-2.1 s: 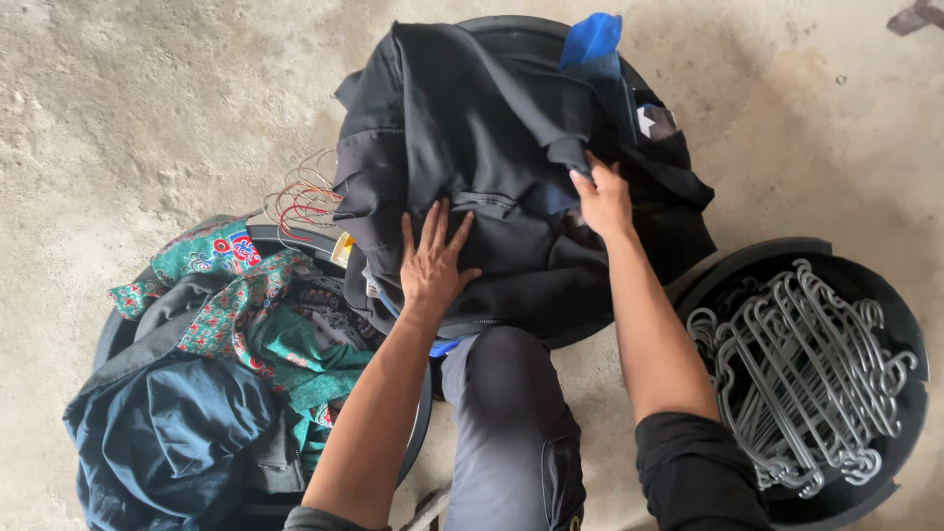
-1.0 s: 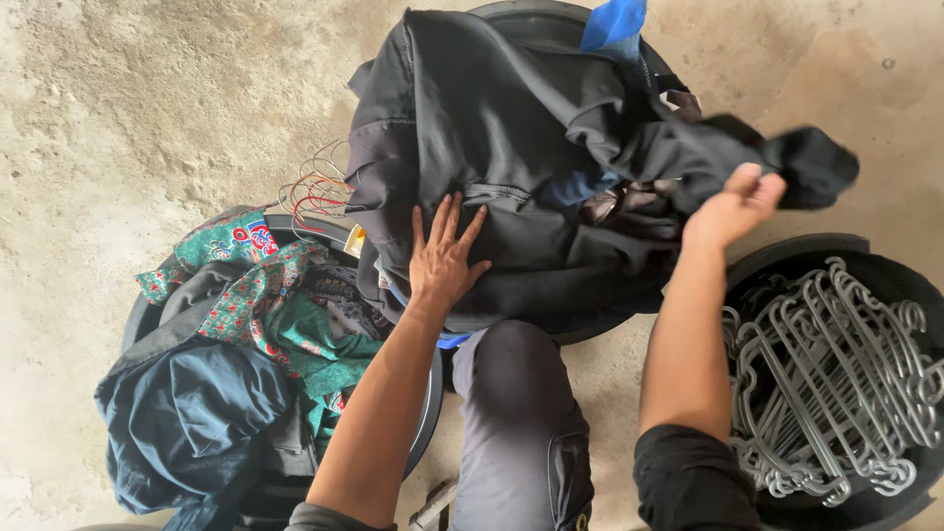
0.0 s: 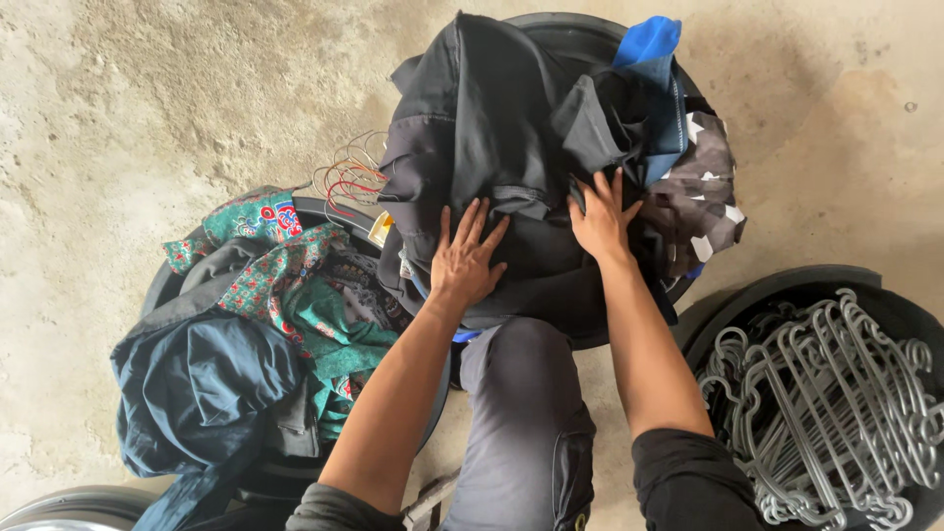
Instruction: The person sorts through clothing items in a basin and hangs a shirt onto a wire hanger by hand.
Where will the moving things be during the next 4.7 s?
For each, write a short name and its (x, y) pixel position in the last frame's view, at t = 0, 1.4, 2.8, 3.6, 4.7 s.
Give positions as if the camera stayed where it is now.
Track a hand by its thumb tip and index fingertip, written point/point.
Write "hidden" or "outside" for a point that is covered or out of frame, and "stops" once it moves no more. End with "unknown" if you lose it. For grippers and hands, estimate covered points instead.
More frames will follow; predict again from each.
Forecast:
black garment: (531, 162) (552, 168) (569, 200) stops
blue jacket with grey hood: (207, 383) (207, 383) (207, 437) (214, 430) (233, 422)
teal patterned shirt: (317, 307) (317, 307) (317, 307) (368, 363) (315, 414)
left hand: (506, 267)/(507, 214) (407, 335)/(420, 292) (283, 442)/(259, 417) (294, 448)/(269, 423) (362, 431)/(358, 423)
right hand: (570, 203)/(574, 180) (549, 260)/(591, 223) (377, 361)/(367, 318) (394, 424)/(395, 414) (369, 348)/(376, 340)

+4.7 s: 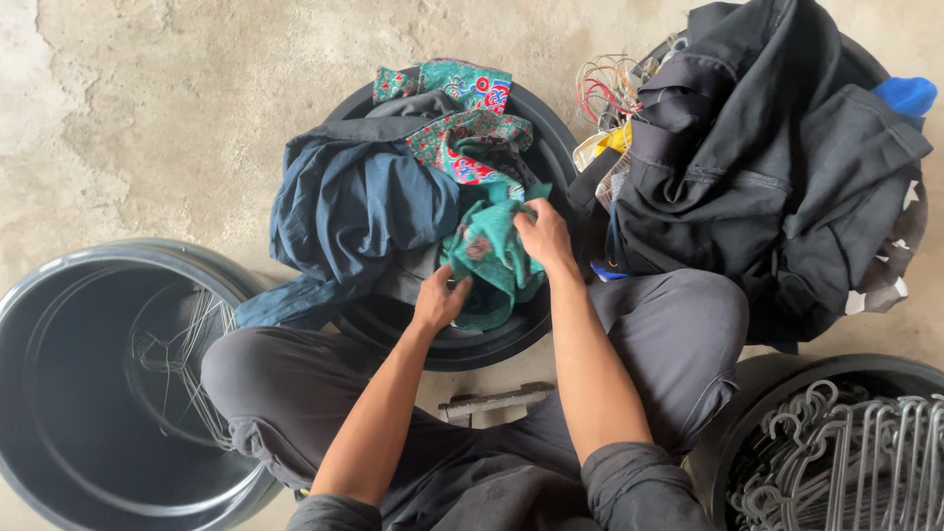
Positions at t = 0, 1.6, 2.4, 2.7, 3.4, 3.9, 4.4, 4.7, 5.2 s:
blue jacket with grey hood: (361, 207) (347, 214) (356, 209) (349, 224) (373, 228) (353, 219) (445, 223) (458, 222) (378, 187)
teal patterned shirt: (494, 236) hidden (389, 168) stops
left hand: (470, 278)/(463, 270) (422, 258)/(413, 220) (405, 149)/(402, 149) (413, 191)/(402, 162) (402, 246)/(385, 220) (441, 224)/(438, 211) (393, 281)/(367, 275) (502, 276)/(506, 277) (404, 171)/(382, 159)

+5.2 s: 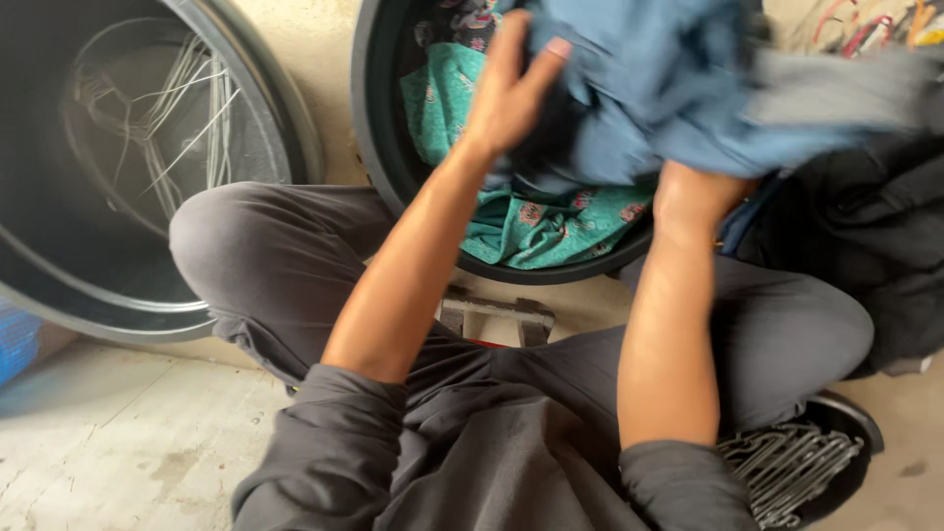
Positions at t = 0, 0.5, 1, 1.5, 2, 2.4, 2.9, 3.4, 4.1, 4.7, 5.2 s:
blue jacket with grey hood: (649, 89) (525, 1) stops
teal patterned shirt: (531, 207) (555, 187) (526, 197) (532, 196) (541, 232) (535, 206) (555, 133) (557, 180) (573, 160) (571, 165) (557, 135)
left hand: (555, 51)/(530, 19) (463, 195)/(461, 185) (472, 167)/(489, 156) (456, 174)/(466, 122) (468, 209)/(488, 204) outside (515, 101)/(505, 41) (522, 122)/(535, 97) (528, 104)/(537, 87) (529, 98)/(537, 67) (514, 64)/(497, 51)
right hand: (677, 105)/(710, 81) (502, 208)/(521, 191) (539, 200)/(561, 167) (571, 138)/(564, 101) (625, 188)/(618, 150) (664, 166)/(642, 100) (657, 79)/(663, 69) (646, 138)/(677, 118) (645, 149)/(652, 115) (682, 115)/(672, 97) (647, 79)/(657, 71)

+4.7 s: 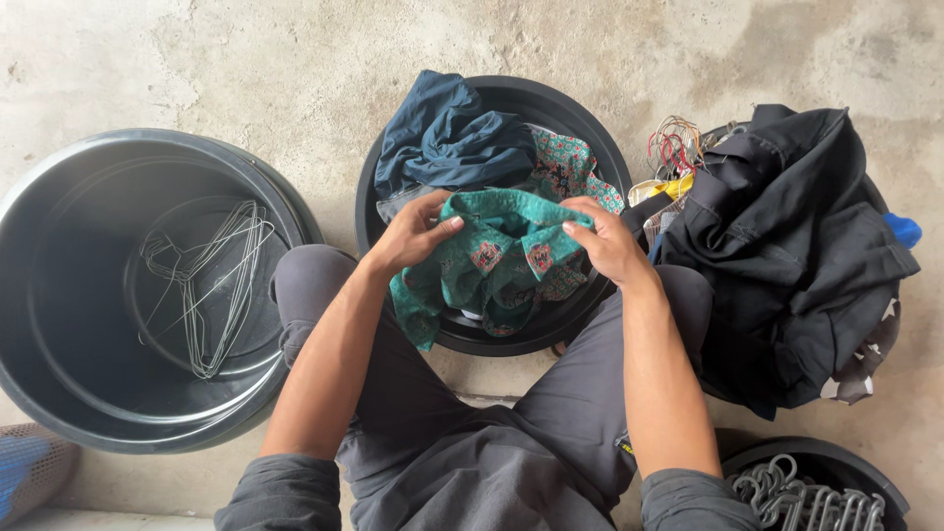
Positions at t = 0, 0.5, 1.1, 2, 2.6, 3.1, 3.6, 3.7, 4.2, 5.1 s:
teal patterned shirt: (499, 258) (492, 253) (489, 230) (540, 266) stops
wire hanger: hidden hidden hidden (162, 318) (162, 318) (155, 317) (153, 304) (131, 311) outside (450, 310)
left hand: (463, 219)/(467, 203) (454, 211)/(443, 206) (439, 221)/(427, 193) (216, 274)/(228, 248) (239, 330)/(247, 331) (231, 312)/(243, 312) (224, 313)/(230, 309) (213, 313)/(222, 310) (193, 316)/(210, 319) (345, 248)/(357, 249)
right hand: (566, 222)/(558, 215) (546, 212)/(552, 208) (534, 200)/(537, 171) (243, 354)/(225, 301) (246, 368)/(231, 335) (237, 366)/(226, 336) (239, 365)/(230, 337) (246, 360)/(239, 334) (265, 298)/(279, 289) (508, 215)/(488, 209)

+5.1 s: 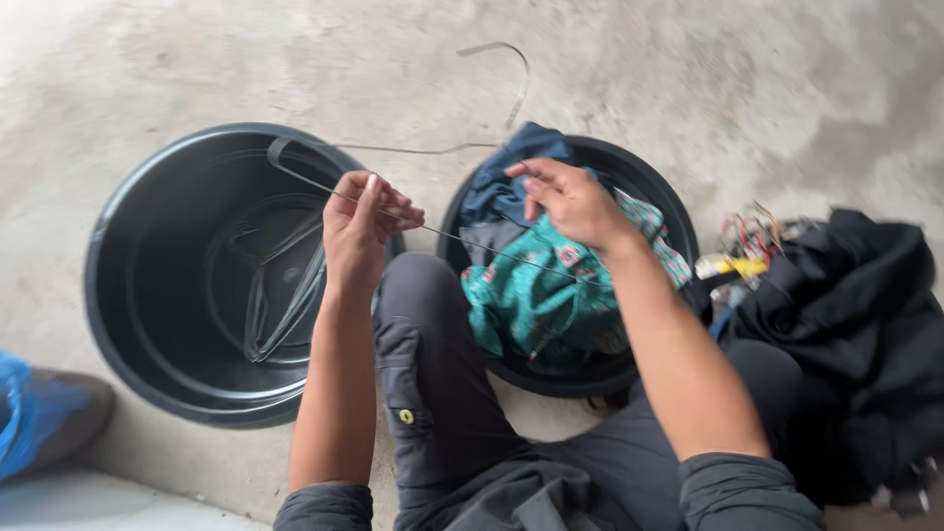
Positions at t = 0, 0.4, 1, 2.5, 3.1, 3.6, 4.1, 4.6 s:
teal patterned shirt: (549, 288) (549, 288) (532, 274) (526, 276) (532, 271) (522, 271) (523, 267) (532, 273)
wire hanger: (465, 192) (663, 235) (755, 214) (671, 249) (677, 240) (663, 245) (623, 245) (627, 228)
left hand: (377, 181)/(387, 186) (528, 184)/(524, 179) (522, 204)/(501, 194) (579, 266)/(581, 250) (531, 261)/(539, 244) (506, 256)/(518, 240) (510, 251)/(521, 234) (502, 224)/(502, 222)
right hand: (528, 185)/(510, 178) (677, 247)/(661, 241) (682, 241)/(677, 238) (591, 250)/(588, 255) (606, 265)/(610, 242) (586, 287)/(585, 296) (579, 290)/(571, 268) (616, 273)/(643, 236)

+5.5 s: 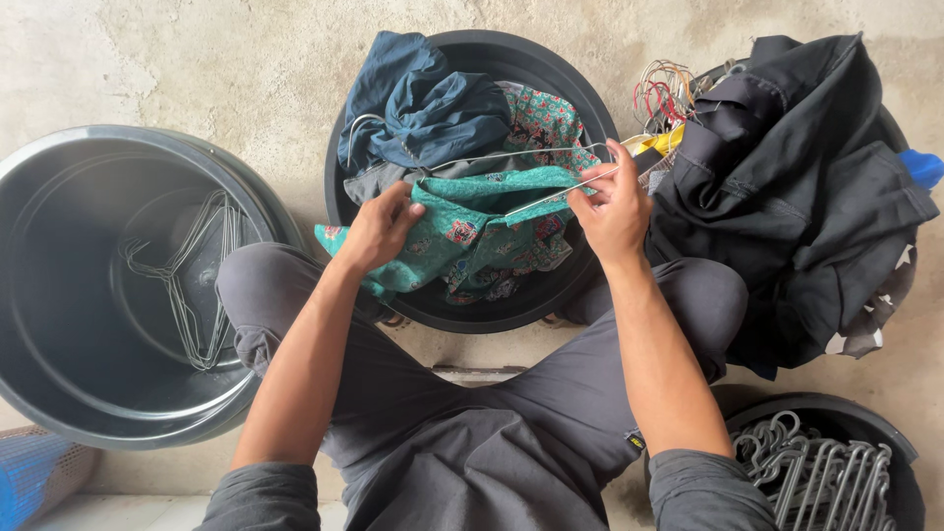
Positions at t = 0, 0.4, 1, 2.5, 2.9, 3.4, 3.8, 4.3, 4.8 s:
teal patterned shirt: (472, 229) (463, 229) (451, 239) (473, 251) (462, 231) (455, 237) (460, 238) (467, 236) (472, 242)
wire hanger: (484, 184) (474, 199) (492, 217) (524, 210) (477, 175) (467, 176) (471, 177) (469, 187) (475, 197)
left hand: (422, 208)/(414, 198) (419, 206)/(422, 189) (466, 222)/(460, 204) (508, 227)/(493, 204) (441, 179)/(429, 173) (433, 190)/(424, 186) (439, 199)/(426, 200) (437, 205)/(425, 206) (436, 210)/(419, 215)
right hand: (572, 191)/(610, 147) (589, 191)/(586, 175) (540, 228)/(534, 230) (529, 201)/(525, 202) (474, 247)/(487, 239) (483, 223)/(485, 228) (496, 204)/(519, 206) (529, 194)/(552, 174) (548, 193)/(566, 158)

